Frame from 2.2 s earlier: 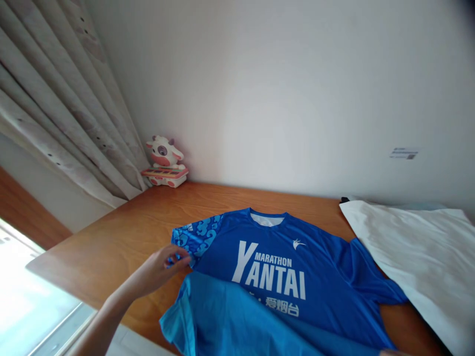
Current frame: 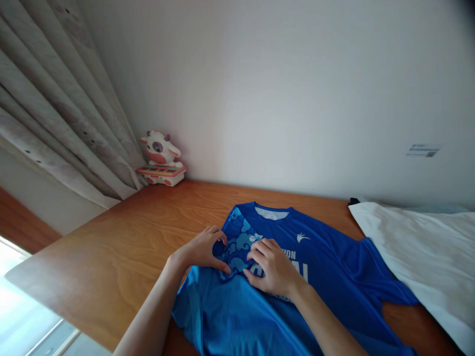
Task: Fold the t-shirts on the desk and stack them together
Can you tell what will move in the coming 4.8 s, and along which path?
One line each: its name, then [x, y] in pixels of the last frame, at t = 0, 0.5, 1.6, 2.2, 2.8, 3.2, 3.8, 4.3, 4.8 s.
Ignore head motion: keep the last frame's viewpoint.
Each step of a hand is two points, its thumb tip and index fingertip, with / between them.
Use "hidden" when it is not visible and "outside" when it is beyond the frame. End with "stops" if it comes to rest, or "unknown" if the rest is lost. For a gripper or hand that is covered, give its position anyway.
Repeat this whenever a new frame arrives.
blue marathon t-shirt: [281, 290] [280, 289] [278, 291] [281, 291] [268, 283] [260, 276] stops
left hand: [230, 270]/[226, 246] [226, 240]/[231, 236] [221, 239]/[232, 237] [242, 228]/[247, 222] [245, 235]/[244, 220] [251, 228]/[249, 216] [279, 238]/[276, 222] [270, 240]/[285, 227] [277, 227]/[284, 223]
right hand: [245, 269]/[246, 263] [231, 312]/[225, 299] [265, 244]/[266, 249] [227, 282]/[224, 267] [278, 252]/[274, 240] [352, 248]/[364, 256] [326, 240]/[329, 240] [315, 276]/[306, 264] [346, 288]/[324, 269]

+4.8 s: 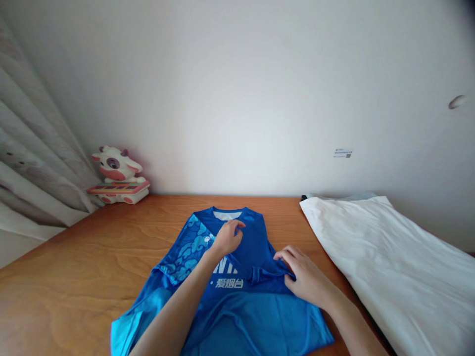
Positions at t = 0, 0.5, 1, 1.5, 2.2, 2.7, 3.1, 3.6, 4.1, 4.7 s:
blue marathon t-shirt: [229, 285] [231, 283] [231, 284] [232, 284] [225, 287] [222, 284] [234, 266] [235, 266] [240, 270] [243, 267]
left hand: [237, 232]/[245, 227] [261, 214]/[259, 216] [260, 221]/[266, 216] [256, 243]/[261, 242] outside/[174, 323] [173, 305]/[175, 297] [183, 247]/[181, 248] [183, 256]/[185, 253] [191, 264]/[197, 255] [188, 267]/[198, 251]
right hand: [291, 276]/[274, 263] [294, 265]/[290, 264] [283, 277]/[272, 270] [267, 302]/[276, 288] [280, 329]/[279, 309] [291, 277]/[304, 279] [290, 249]/[286, 249] [286, 255]/[291, 253] [292, 248]/[291, 243] [263, 241]/[264, 229]

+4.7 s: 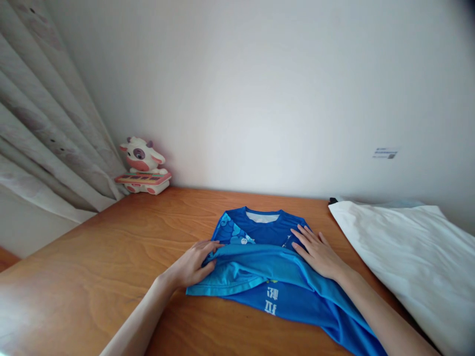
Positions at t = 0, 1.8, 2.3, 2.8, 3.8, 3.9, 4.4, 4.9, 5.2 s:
blue marathon t-shirt: [271, 269] [274, 281] [269, 258] [270, 256] [271, 302] [271, 302] [268, 291] [267, 286] [268, 291]
left hand: [214, 263]/[224, 247] [199, 252]/[203, 253] [208, 255]/[208, 236] [209, 243]/[207, 235] [161, 256]/[164, 262] [154, 262]/[159, 265] [206, 236]/[203, 233] [203, 233]/[203, 233] [203, 272]/[210, 263]
right hand: [291, 244]/[289, 230] [357, 278]/[344, 272] [338, 259]/[341, 247] [336, 257]/[335, 255] [412, 334]/[411, 338] [429, 339]/[419, 340] [335, 263]/[334, 252] [328, 283]/[328, 285] [340, 268]/[336, 257]

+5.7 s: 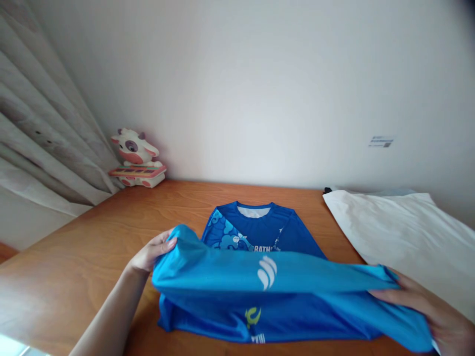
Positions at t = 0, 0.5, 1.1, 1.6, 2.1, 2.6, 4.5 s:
blue marathon t-shirt: [263, 277] [263, 277] [261, 268] [256, 255] [256, 256] [257, 253] [258, 284]
left hand: [177, 242]/[182, 243] [186, 219]/[188, 222] [207, 215]/[206, 211] [195, 200]/[192, 185] [188, 272]/[175, 273] [173, 277]/[172, 267] [189, 293]/[196, 288]
right hand: [366, 286]/[358, 280] [345, 238]/[337, 242] [308, 225]/[313, 230] [304, 198]/[303, 200] [336, 274]/[349, 281] [355, 289]/[355, 293] [336, 318]/[332, 313]

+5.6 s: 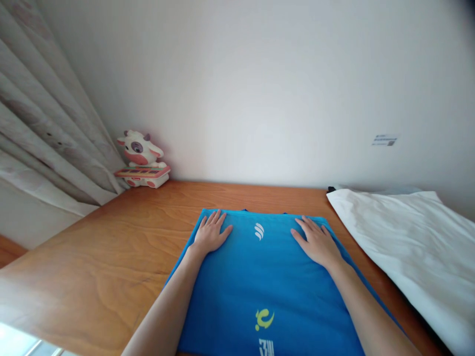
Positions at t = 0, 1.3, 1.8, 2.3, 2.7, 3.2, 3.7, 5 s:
blue marathon t-shirt: [265, 275] [261, 272] [264, 257] [273, 271] [287, 282] [405, 257] outside outside
left hand: [231, 226]/[226, 214] [225, 216]/[223, 214] [233, 220]/[230, 220] [251, 219]/[249, 220] [266, 226]/[262, 226] [339, 187]/[322, 191] outside [381, 197]/[378, 191]
right hand: [294, 230]/[296, 219] [306, 225]/[306, 225] [303, 228]/[305, 230] [307, 255]/[318, 259] unknown

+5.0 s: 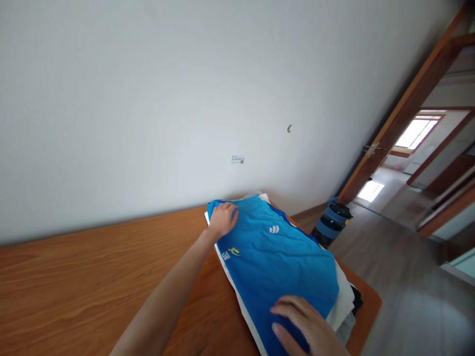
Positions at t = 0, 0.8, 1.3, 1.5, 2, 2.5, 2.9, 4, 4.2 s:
blue marathon t-shirt: [273, 262] [264, 275] [264, 275] [264, 275] [264, 275] [264, 275] [264, 275] [217, 258] [199, 293]
stack of folded t-shirts (white, grey, black): [338, 302] [338, 302] [338, 302] [338, 302] [338, 302] [338, 302] [338, 302] [220, 249] [207, 274]
left hand: [236, 214]/[236, 208] [285, 306]/[287, 279] outside/[205, 348] outside outside outside outside outside outside
right hand: [275, 315]/[267, 299] [295, 273]/[305, 260] [257, 279]/[259, 264] [220, 286]/[219, 274] [141, 327]/[156, 343] [131, 341]/outside [134, 345]/[148, 333] [217, 279]/[220, 280] [198, 303]/[196, 298]

